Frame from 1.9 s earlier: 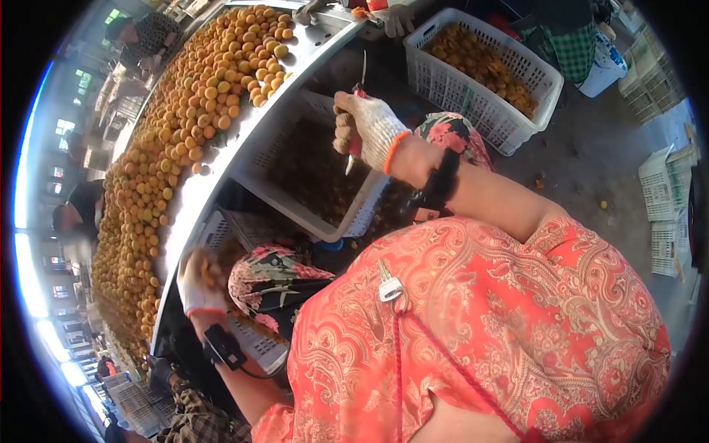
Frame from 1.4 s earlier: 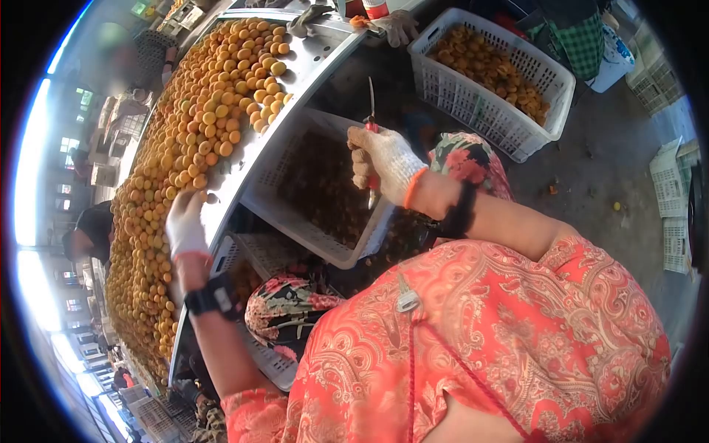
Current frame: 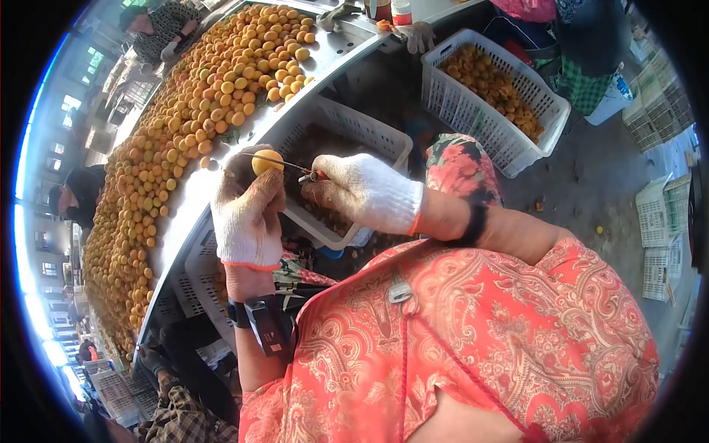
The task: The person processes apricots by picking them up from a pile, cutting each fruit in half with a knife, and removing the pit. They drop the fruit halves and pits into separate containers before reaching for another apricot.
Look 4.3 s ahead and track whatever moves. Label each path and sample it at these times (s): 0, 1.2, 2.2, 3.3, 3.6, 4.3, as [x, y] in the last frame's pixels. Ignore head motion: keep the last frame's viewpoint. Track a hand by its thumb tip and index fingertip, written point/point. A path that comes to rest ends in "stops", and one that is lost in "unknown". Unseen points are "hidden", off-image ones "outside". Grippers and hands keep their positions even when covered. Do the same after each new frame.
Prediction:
red-handled pitting knife: [310, 174] [319, 178] [319, 176] [309, 161] [337, 134] [331, 144]
yellow-orange apricot: [267, 163] [279, 159] [286, 158] [305, 179] [311, 186] hidden
left hand: [274, 173]/[264, 148] [260, 161]/[280, 152] [262, 158]/[289, 153] [263, 166]/[295, 152] [286, 173]/[327, 174] [307, 176]/[331, 187]
right hand: [309, 191]/[321, 186] [314, 194]/[320, 179] [317, 193]/[332, 179] [288, 194]/[313, 164] [319, 158]/[324, 152] [314, 164]/[308, 155]

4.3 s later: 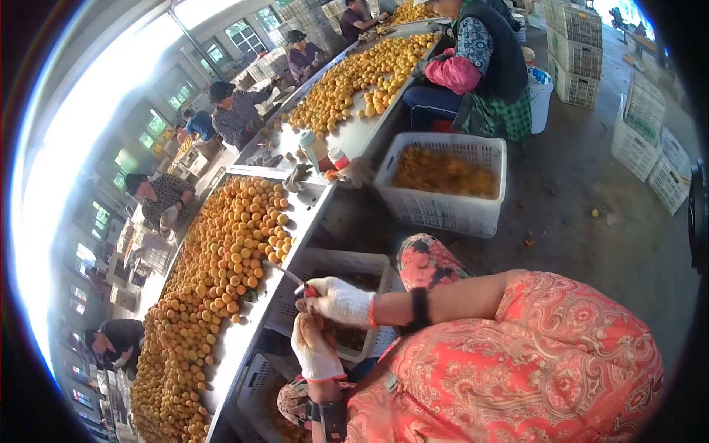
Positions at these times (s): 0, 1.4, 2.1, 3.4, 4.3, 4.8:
red-handled pitting knife: [306, 289] [300, 276] [304, 259] [298, 305] [303, 307] [296, 304]
yellow-orange apricot: hidden [309, 325] [317, 319] [306, 322] [304, 323] [281, 340]
left hand: [296, 312]/[313, 314] [316, 313]/[314, 306] [324, 310]/[318, 305] [276, 305]/[308, 314] [308, 325]/[302, 310] [277, 336]/[277, 325]
right hand: [299, 304]/[296, 299] [267, 291]/[281, 299] [280, 264]/[312, 289] [304, 320]/[301, 310] [305, 319]/[309, 317] [295, 319]/[303, 325]

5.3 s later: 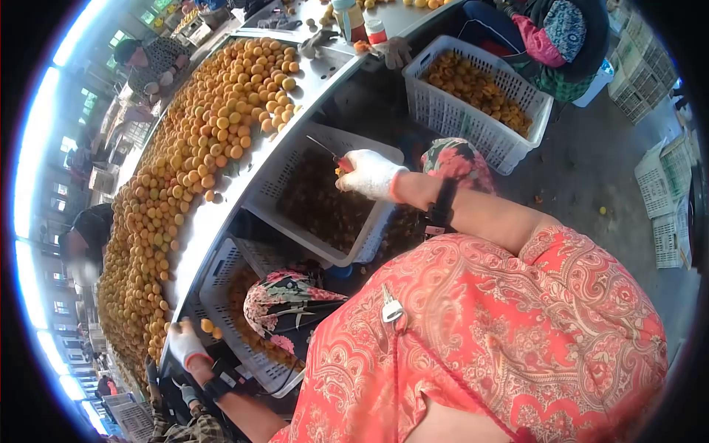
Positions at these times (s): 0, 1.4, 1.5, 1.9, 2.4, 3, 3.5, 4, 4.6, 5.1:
red-handled pitting knife: [342, 163] [312, 158] [302, 172] [297, 197] [298, 215] [303, 216] [290, 230] [271, 200] [261, 204] [263, 176]
red-blushed apricot: hidden [260, 156] [265, 169] [255, 191] [250, 209] [252, 212] [249, 227] [275, 230] hidden hidden
left hand: [182, 316]/[179, 320] [255, 160]/[262, 145] [259, 173]/[263, 157] [261, 196]/[252, 177] [254, 207]/[247, 199] [254, 211]/[257, 199] [239, 233]/[255, 216] [269, 230]/[288, 207] [253, 227]/[278, 229] [275, 207]/[274, 179]
right hand: [338, 184]/[344, 173] [311, 169]/[313, 166] [302, 186]/[309, 180] [298, 213]/[306, 200] [296, 232]/[307, 217] [300, 232]/[309, 215] [292, 249]/[301, 233] [259, 225]/[282, 207] [244, 225]/[264, 216] [253, 192]/[263, 191]

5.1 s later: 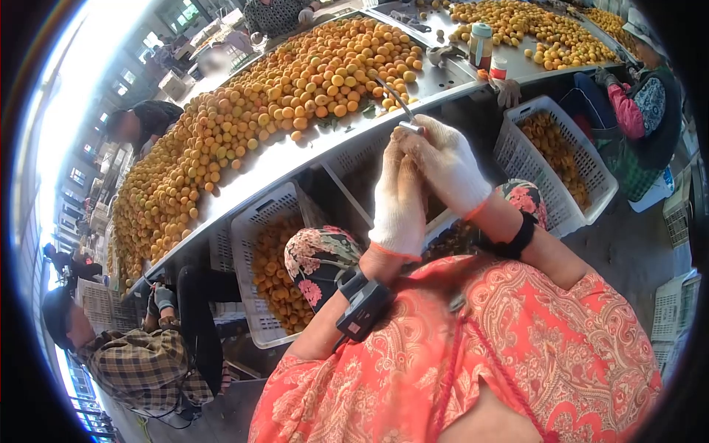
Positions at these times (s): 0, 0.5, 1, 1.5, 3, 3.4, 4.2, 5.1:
red-handled pitting knife: [412, 126] [398, 160] [414, 149] [424, 142] [415, 152] [443, 123] [418, 189] [419, 188]
red-blushed apricot: hidden hidden [403, 165] hidden hidden [400, 170] [385, 166] [396, 158]
left hand: [408, 155]/[410, 136] [388, 167]/[421, 177] [396, 160]/[403, 149] [410, 165]/[416, 150] [382, 183]/[415, 179] [381, 170]/[403, 158] [385, 174]/[386, 156] [384, 161]/[400, 155]
right hand: [402, 132]/[402, 138] [388, 170]/[405, 167] [408, 153]/[409, 170] [415, 150]/[405, 160] [405, 167]/[410, 166] [434, 139]/[432, 141] [419, 206]/[425, 201] [415, 203]/[424, 202]

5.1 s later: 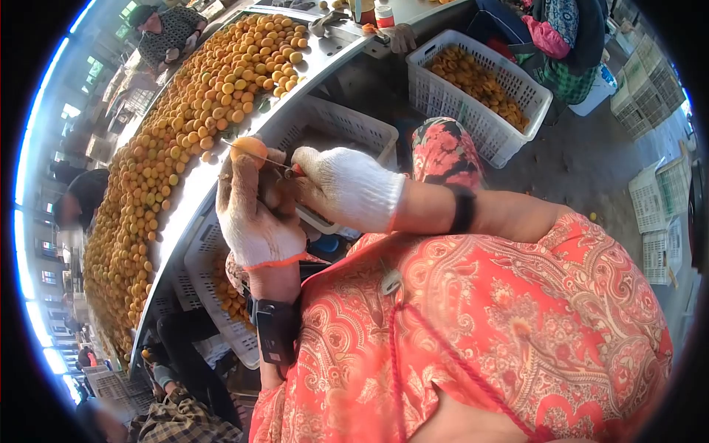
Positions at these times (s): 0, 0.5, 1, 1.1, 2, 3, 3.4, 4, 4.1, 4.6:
red-handled pitting knife: [291, 169] [292, 161] [292, 158] [294, 155] [291, 98] [261, 119] [243, 162] [285, 136] [294, 105] [334, 44]
red-blushed apricot: [248, 152] [257, 143] [265, 143] [266, 140] [282, 139] hidden hidden [286, 188] [274, 180] [302, 170]
left hand: [235, 161]/[255, 146] [233, 152]/[256, 135] [254, 146]/[268, 138] [255, 140]/[271, 137] [283, 143]/[289, 122] [255, 159]/[282, 160] [229, 178]/[263, 147] [267, 163]/[294, 180] [263, 162]/[282, 183] [288, 149]/[308, 150]
right hand: [289, 186]/[307, 181] [291, 178]/[305, 163] [293, 173]/[308, 164] [290, 174]/[305, 169] [272, 119]/[301, 117] [250, 139]/[267, 145] [239, 187]/[254, 168] [270, 157]/[275, 152] [283, 129]/[292, 129] [274, 54]/[291, 85]

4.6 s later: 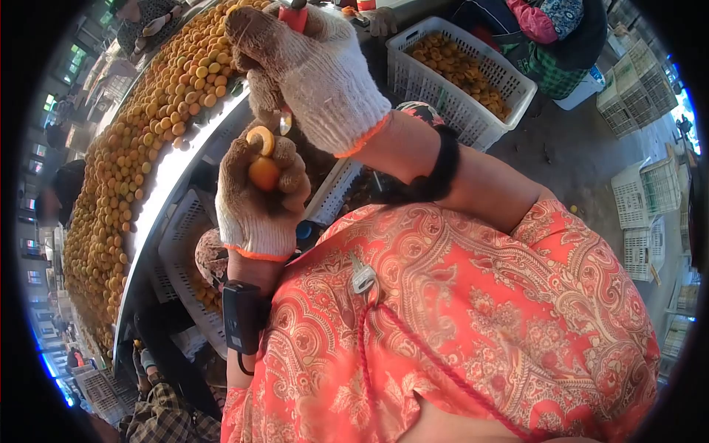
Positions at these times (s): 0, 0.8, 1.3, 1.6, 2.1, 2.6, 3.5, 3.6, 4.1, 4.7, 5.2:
red-handled pitting knife: [292, 18] [292, 18] [307, 34] [280, 36] [300, 20] [320, 12] [302, 21] [309, 24] [252, 140] [226, 148] [309, 117]
red-blushed apricot: [261, 155] [271, 157] [294, 165] [278, 161] [278, 172] [278, 151] [275, 167] [277, 160] [260, 175] [245, 199] [172, 287]
left hand: [247, 133]/[268, 133] [280, 150]/[274, 135] [301, 158]/[305, 154] [279, 144]/[294, 150] [279, 151]/[290, 154] [299, 154]/[294, 130] [259, 132]/[279, 174] [259, 127]/[281, 163] [220, 136]/[246, 138] [214, 159]/[233, 155] [150, 268]/[149, 274]
right hand: [225, 31]/[246, 63] [231, 22]/[243, 63] [262, 38]/[276, 66] [216, 62]/[248, 92] [250, 20]/[261, 60] [301, 26]/[300, 40] [274, 24]/[279, 63] [266, 27]/[278, 66] [255, 161]/[260, 136] [225, 166]/[220, 143] [303, 131]/[310, 121]

